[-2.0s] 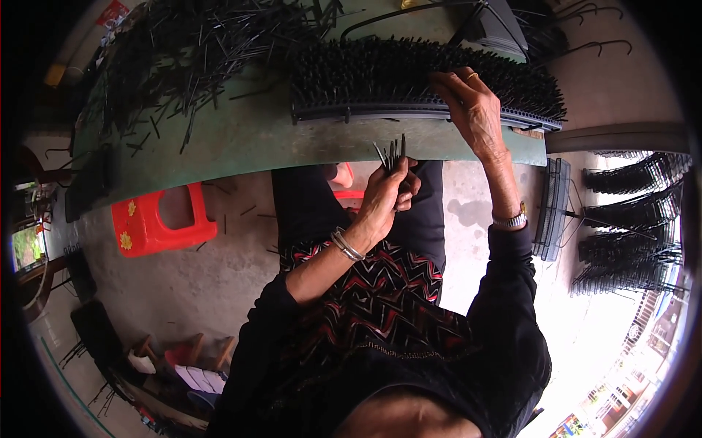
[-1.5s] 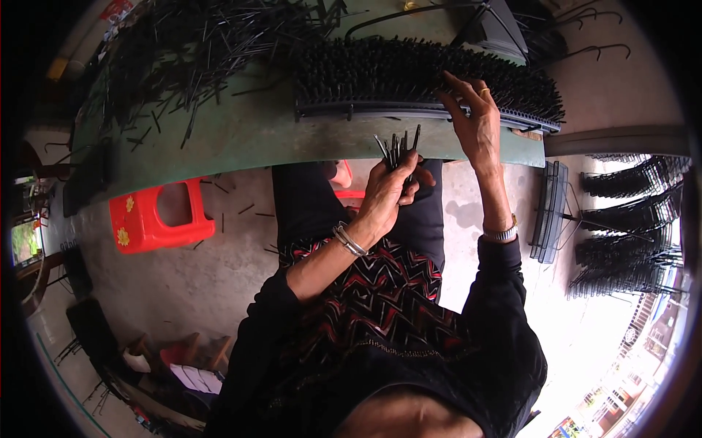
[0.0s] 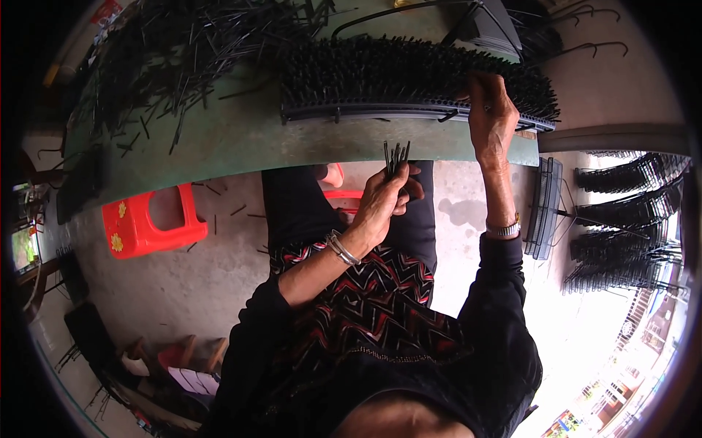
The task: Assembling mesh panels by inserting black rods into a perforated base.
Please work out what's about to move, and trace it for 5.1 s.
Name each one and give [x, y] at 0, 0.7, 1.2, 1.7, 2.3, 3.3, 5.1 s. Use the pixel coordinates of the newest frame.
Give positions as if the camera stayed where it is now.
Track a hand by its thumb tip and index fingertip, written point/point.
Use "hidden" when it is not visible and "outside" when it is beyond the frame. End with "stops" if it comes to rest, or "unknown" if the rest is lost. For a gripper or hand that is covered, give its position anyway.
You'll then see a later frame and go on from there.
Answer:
bunch of short black rods: [395, 158] [398, 154] [401, 155] [399, 155] [403, 159] [286, 142] hidden
left hand: [406, 163]/[418, 172] [409, 160]/[420, 171] [412, 161]/[419, 174] [412, 160]/[420, 170] [415, 160]/[425, 172] [296, 139]/[305, 142] [424, 194]/[432, 181]
right hand: [473, 82]/[472, 75] [452, 87]/[450, 78] [451, 84]/[445, 72] [448, 96]/[456, 79] [447, 147]/[441, 146] [482, 86]/[477, 83] [293, 147]/[296, 133]

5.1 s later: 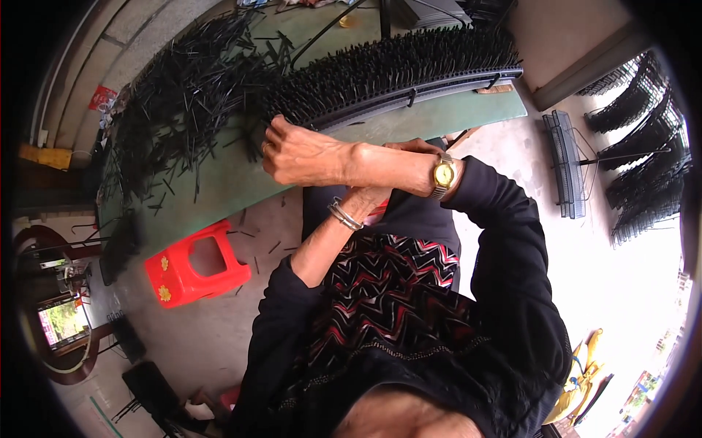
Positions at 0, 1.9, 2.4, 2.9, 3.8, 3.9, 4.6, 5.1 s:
rod-filled black rack with hook: [393, 77] [466, 64] [577, 97] [593, 169] [575, 122] [568, 110] [525, 62] [503, 60]
rod-filled black rack with hook: hidden hidden [481, 28] [481, 28] [479, 16] [476, 15] [466, 20] [460, 25]
right hand: [284, 163]/[283, 151] outside [607, 85]/[598, 87] [622, 165]/[619, 166] [596, 120]/[594, 124] [591, 109]/[587, 113] [538, 50]/[542, 54] [515, 51]/[514, 55]

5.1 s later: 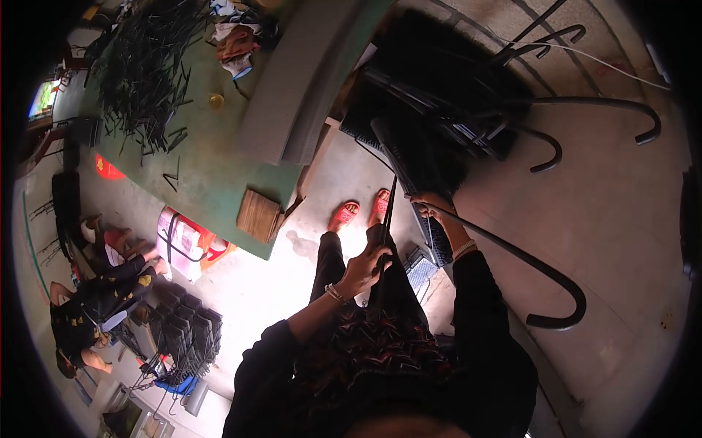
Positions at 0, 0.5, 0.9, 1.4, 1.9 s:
rod-filled black rack with hook: [419, 184] [400, 153] [417, 131] [410, 124] [410, 124]
rod-filled black rack with hook: [373, 137] [373, 147] [403, 138] [408, 148] [406, 176]
left hand: [390, 263]/[389, 252] [394, 260]/[393, 248] [419, 235]/[414, 212] [443, 191]/[440, 162] [328, 225]/[328, 218]
right hand: [412, 198]/[408, 198] [401, 168]/[404, 169] [405, 156]/[406, 158] [414, 210]/[409, 210] [402, 339]/[395, 339]

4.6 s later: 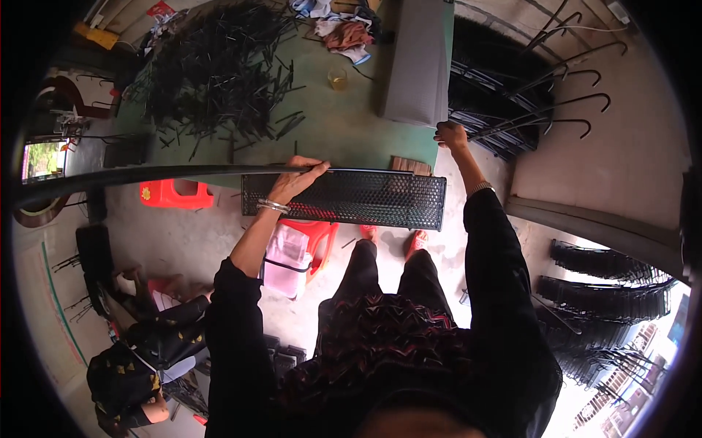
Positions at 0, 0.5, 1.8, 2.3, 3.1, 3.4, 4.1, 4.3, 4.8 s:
empty black mesh rack with hook: [346, 197] [354, 191] [357, 184] [357, 184] [357, 184] [357, 184] [344, 190] [350, 186] [338, 200]
gray perforated sheet: [419, 60] [419, 59] [425, 57] [434, 54] [439, 132] [425, 207] [491, 272] [511, 281] [523, 269]
left hand: [328, 165]/[322, 164] [333, 163]/[326, 162] [395, 123]/[384, 123] [406, 118]/[395, 124] [388, 139]/[377, 154] [385, 200]/[371, 205] [331, 159]/[317, 153] [339, 151]/[331, 155] [290, 160]/[289, 172]
right hand: [436, 123]/[435, 126] [422, 120]/[427, 124] [427, 130]/[424, 134] [441, 115]/[439, 123] [466, 167]/[438, 175] [517, 194]/[502, 184] [576, 296]/[564, 284] [563, 309]/[575, 312] [562, 308]/[575, 310]

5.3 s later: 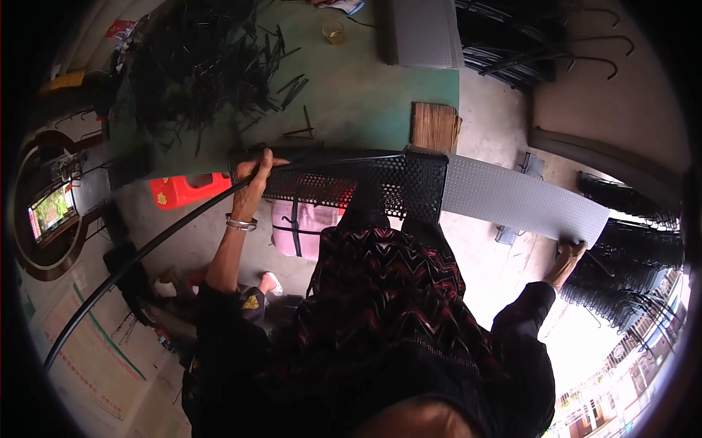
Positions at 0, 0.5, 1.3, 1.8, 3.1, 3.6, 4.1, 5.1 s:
empty black mesh rack with hook: [342, 180] [324, 179] [358, 194] [360, 198] [365, 163] [375, 146] [370, 141] [362, 113]
gray perforated sheet: [516, 197] [489, 186] [445, 201] [406, 199] [386, 161] [378, 144] [370, 148] [354, 124]
left hand: [269, 152]/[281, 165] [264, 152]/[277, 160] [328, 173]/[331, 176] [339, 176]/[340, 178] [300, 116]/[307, 132] [339, 110]/[338, 120] [355, 122]/[347, 116] [251, 134]/[254, 132]
right hand: [565, 247]/[571, 239] [549, 224]/[555, 215] [523, 207]/[521, 200] [505, 215]/[489, 204] [480, 194]/[466, 179] [474, 170]/[462, 172] [477, 141]/[474, 144] [487, 123]/[496, 123]

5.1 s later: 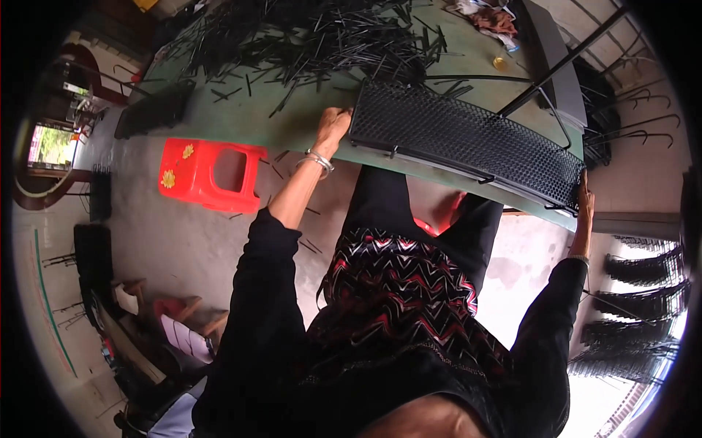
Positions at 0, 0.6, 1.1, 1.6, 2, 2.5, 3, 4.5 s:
left hand: [351, 107]/[350, 112] [339, 106]/[343, 108] [334, 109]/[336, 109] [342, 100]/[342, 99] [342, 101]/[342, 101] [347, 113]/[351, 112] [364, 112]/[367, 115] [372, 62]/[392, 54]
right hand: [581, 170]/[579, 177] [576, 165]/[573, 185] [580, 165]/[574, 185] [579, 170]/[574, 189] [579, 170]/[573, 186] [585, 180]/[580, 196] [587, 186]/[588, 195] [560, 154]/[560, 142]

